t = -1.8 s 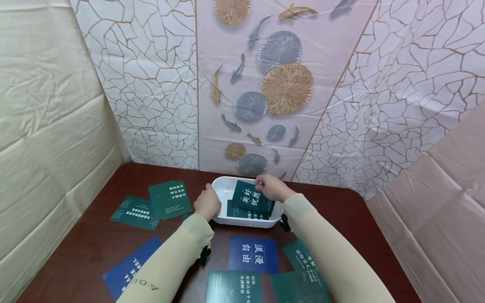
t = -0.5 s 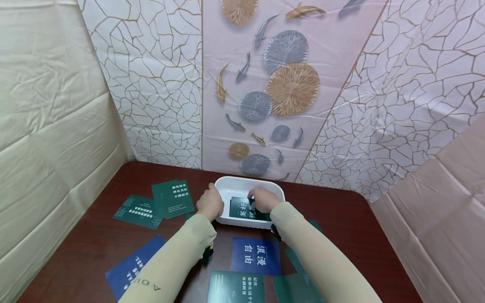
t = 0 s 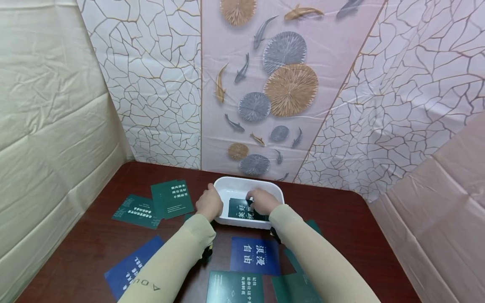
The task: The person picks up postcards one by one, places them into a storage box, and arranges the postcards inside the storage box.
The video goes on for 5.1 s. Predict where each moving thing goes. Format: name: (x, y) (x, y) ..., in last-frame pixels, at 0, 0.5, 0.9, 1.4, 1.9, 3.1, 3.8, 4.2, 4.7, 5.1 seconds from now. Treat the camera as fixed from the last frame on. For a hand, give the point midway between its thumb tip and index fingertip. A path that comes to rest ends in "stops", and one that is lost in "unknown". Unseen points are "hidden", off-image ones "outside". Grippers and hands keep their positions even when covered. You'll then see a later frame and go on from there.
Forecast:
right hand: (253, 203) (253, 203) (254, 204) (259, 197) (269, 218) (270, 255) (269, 256) (269, 254) (271, 251) (272, 248)

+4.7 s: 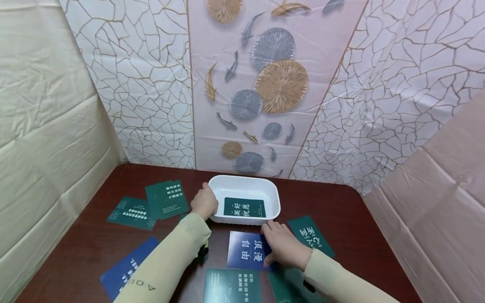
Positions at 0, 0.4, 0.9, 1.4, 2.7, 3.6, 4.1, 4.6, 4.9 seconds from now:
blue postcard reading 浪漫自由: (252, 251) (252, 251) (254, 250) (260, 232) (251, 190) (247, 202) (245, 206) stops
right hand: (266, 248) (267, 244) (268, 238) (278, 218) (269, 182) (260, 190) (257, 196) stops

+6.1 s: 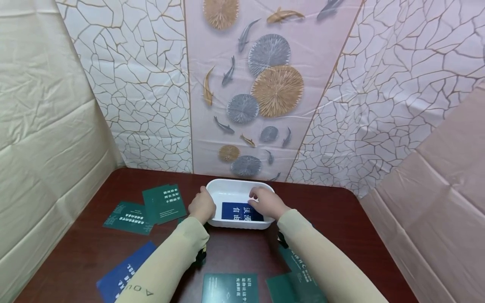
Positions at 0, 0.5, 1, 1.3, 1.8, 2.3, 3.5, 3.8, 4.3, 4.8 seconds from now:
right hand: (254, 199) (256, 204) (247, 227) (243, 248) (246, 270) (247, 277) (247, 280) (247, 281) (250, 279) (254, 271)

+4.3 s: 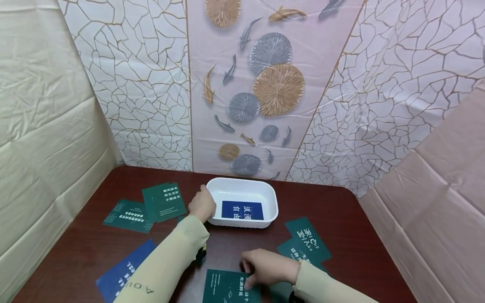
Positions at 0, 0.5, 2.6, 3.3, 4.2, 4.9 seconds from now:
green postcard with three lines of small text: (232, 288) (237, 287) (242, 204) (242, 208) stops
right hand: (250, 277) (254, 269) (257, 193) (257, 200) (255, 204) (254, 205)

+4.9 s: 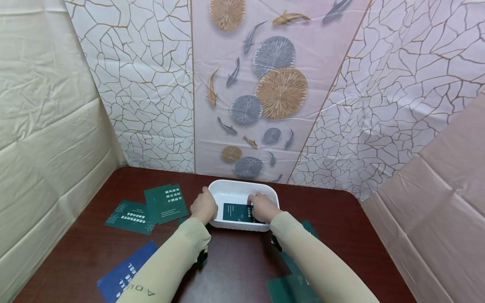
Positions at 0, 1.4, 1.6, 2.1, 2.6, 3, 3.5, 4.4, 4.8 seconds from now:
right hand: (256, 207) (312, 231) (312, 236) (312, 239) (313, 239) (313, 240) (314, 240) (315, 240) (323, 235)

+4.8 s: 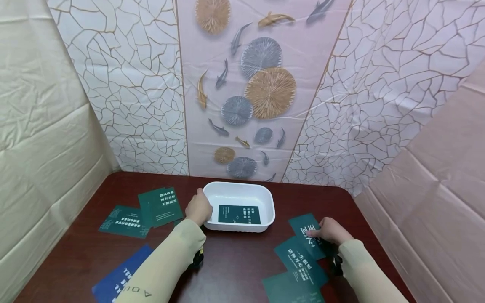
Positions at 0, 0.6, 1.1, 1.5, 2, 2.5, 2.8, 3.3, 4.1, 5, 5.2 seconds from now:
green postcard reading 心之所向: (312, 235) (314, 221) (299, 195) (275, 182) (256, 187) (244, 202) (242, 204) (238, 209) (237, 212) stops
right hand: (317, 231) (319, 207) (309, 182) (289, 172) (268, 176) (251, 188) (246, 192) (243, 198) (240, 205) stops

